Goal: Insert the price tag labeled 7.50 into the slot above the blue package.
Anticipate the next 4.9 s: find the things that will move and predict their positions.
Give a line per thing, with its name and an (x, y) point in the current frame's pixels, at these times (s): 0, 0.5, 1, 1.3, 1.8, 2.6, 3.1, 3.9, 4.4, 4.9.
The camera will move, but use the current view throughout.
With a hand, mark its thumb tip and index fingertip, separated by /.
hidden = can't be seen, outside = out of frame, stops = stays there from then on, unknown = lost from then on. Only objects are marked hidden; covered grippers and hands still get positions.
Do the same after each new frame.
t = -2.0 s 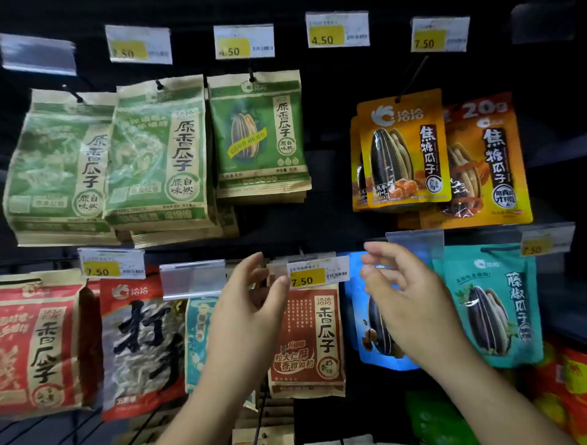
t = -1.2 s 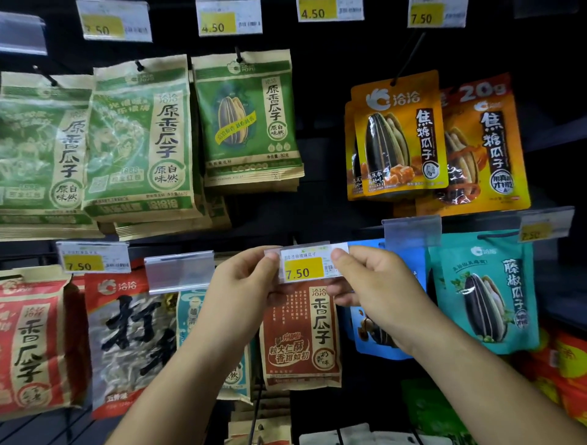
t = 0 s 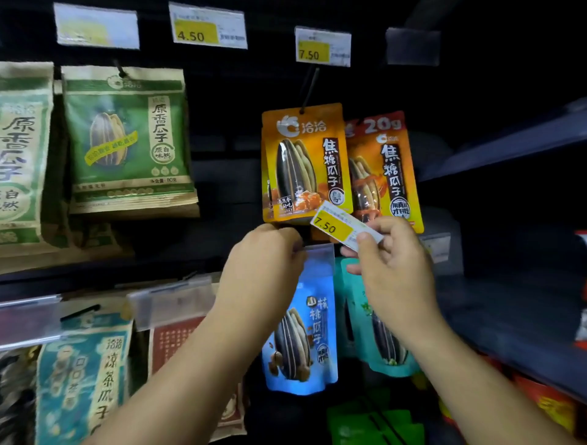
7.50 price tag: (346, 228) (339, 231) (340, 235) (345, 234) (340, 233) (318, 257) (314, 264) (307, 265) (315, 271) hidden
left hand: (302, 245)/(298, 243) (288, 257)/(287, 241) (292, 270)/(285, 252) (296, 280)/(286, 269) (305, 261)/(305, 253) (303, 257)/(300, 254) (303, 255)/(305, 248) (272, 266)/(266, 242) unknown
right hand: (359, 230)/(357, 231) (351, 229)/(349, 235) (354, 237)/(351, 240) (359, 237)/(356, 237) (352, 228)/(349, 232) (323, 245)/(306, 235) (338, 255)/(324, 251) (332, 251)/(323, 238) (368, 318)/(359, 273) outside

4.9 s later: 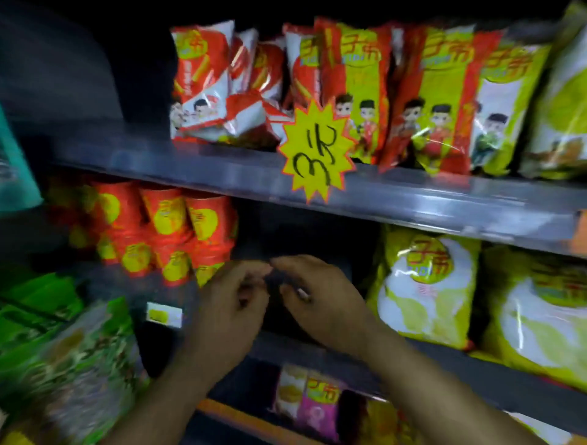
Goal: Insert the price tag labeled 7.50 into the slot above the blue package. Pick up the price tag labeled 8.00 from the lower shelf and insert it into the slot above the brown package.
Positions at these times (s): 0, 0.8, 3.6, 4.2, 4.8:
left hand: (256, 281)/(267, 269) (290, 310)/(297, 281) unknown
right hand: (283, 289)/(270, 263) (296, 313)/(312, 303) unknown

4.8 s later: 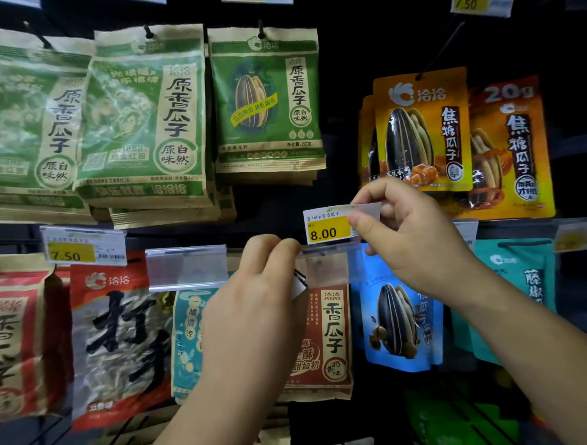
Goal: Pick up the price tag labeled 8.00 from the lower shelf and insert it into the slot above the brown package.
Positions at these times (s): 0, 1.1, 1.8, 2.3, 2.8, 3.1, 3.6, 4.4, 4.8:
8.00 price tag: (341, 223) (348, 226) (359, 223) (367, 227) (370, 233) (336, 238) (317, 253) (320, 267) (320, 267)
8.00 price tag: (299, 284) (285, 287) (282, 276) (264, 289) (270, 298) (268, 295) (265, 295) (259, 289) (260, 288)
left hand: (302, 281)/(298, 257) (302, 261)/(296, 245) (299, 271)/(300, 250) (297, 267)/(289, 255) (297, 270)/(298, 262) (293, 272)/(297, 266) (295, 273)/(300, 271) (294, 267)/(295, 265) (292, 265)/(292, 261)
right hand: (349, 213)/(351, 211) (352, 216)/(358, 215) (366, 215)/(371, 210) (369, 234)/(386, 214) (371, 240)/(383, 222) (348, 223)/(339, 225) (333, 227)/(323, 244) (347, 253)/(342, 252) (340, 258)/(350, 250)

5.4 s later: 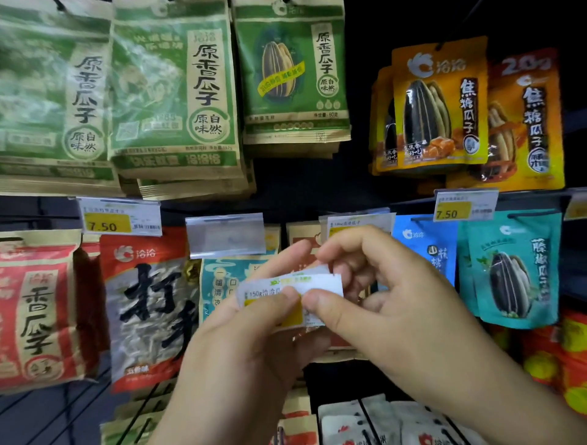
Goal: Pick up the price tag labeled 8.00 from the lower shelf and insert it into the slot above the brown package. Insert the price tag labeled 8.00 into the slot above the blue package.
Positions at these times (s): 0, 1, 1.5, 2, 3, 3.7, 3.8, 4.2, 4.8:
8.00 price tag: (289, 299) (328, 227) (322, 206) (330, 228) (292, 237) (288, 245) (287, 245) (290, 238) hidden
9.90 price tag: hidden (112, 271) (197, 278) (199, 272) (183, 249) (199, 279) (200, 276) (104, 417) outside
left hand: (298, 301)/(320, 256) (158, 234)/(172, 239) (192, 244)/(190, 225) (198, 249)/(190, 216) (191, 253)/(206, 235) (188, 244)/(197, 229) (187, 244)/(197, 230) unknown
right hand: (302, 304)/(312, 266) (249, 209)/(256, 214) (253, 190)/(256, 207) (246, 212)/(251, 224) (237, 215)/(221, 215) (238, 237)/(228, 227) (240, 235)/(231, 224) unknown

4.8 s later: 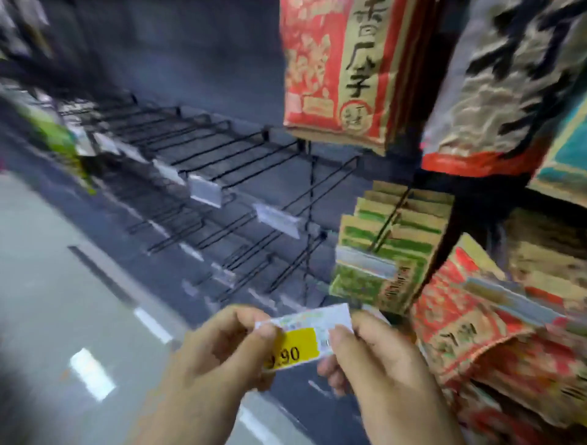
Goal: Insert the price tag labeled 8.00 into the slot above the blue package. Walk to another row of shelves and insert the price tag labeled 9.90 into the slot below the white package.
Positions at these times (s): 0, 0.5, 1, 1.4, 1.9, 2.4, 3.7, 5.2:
9.90 price tag: (304, 338) (32, 312) outside outside outside (7, 94) (14, 97) (19, 105)
left hand: (272, 338)/(274, 337) (4, 315)/(11, 317) outside outside outside (8, 94)/(6, 92) (25, 106)/(21, 103) (20, 104)/(19, 103)
right hand: (320, 322)/(309, 334) (66, 301)/(36, 298) (0, 195)/outside outside outside (5, 97)/(7, 94) (14, 97)/(12, 97) (19, 102)/(24, 103)

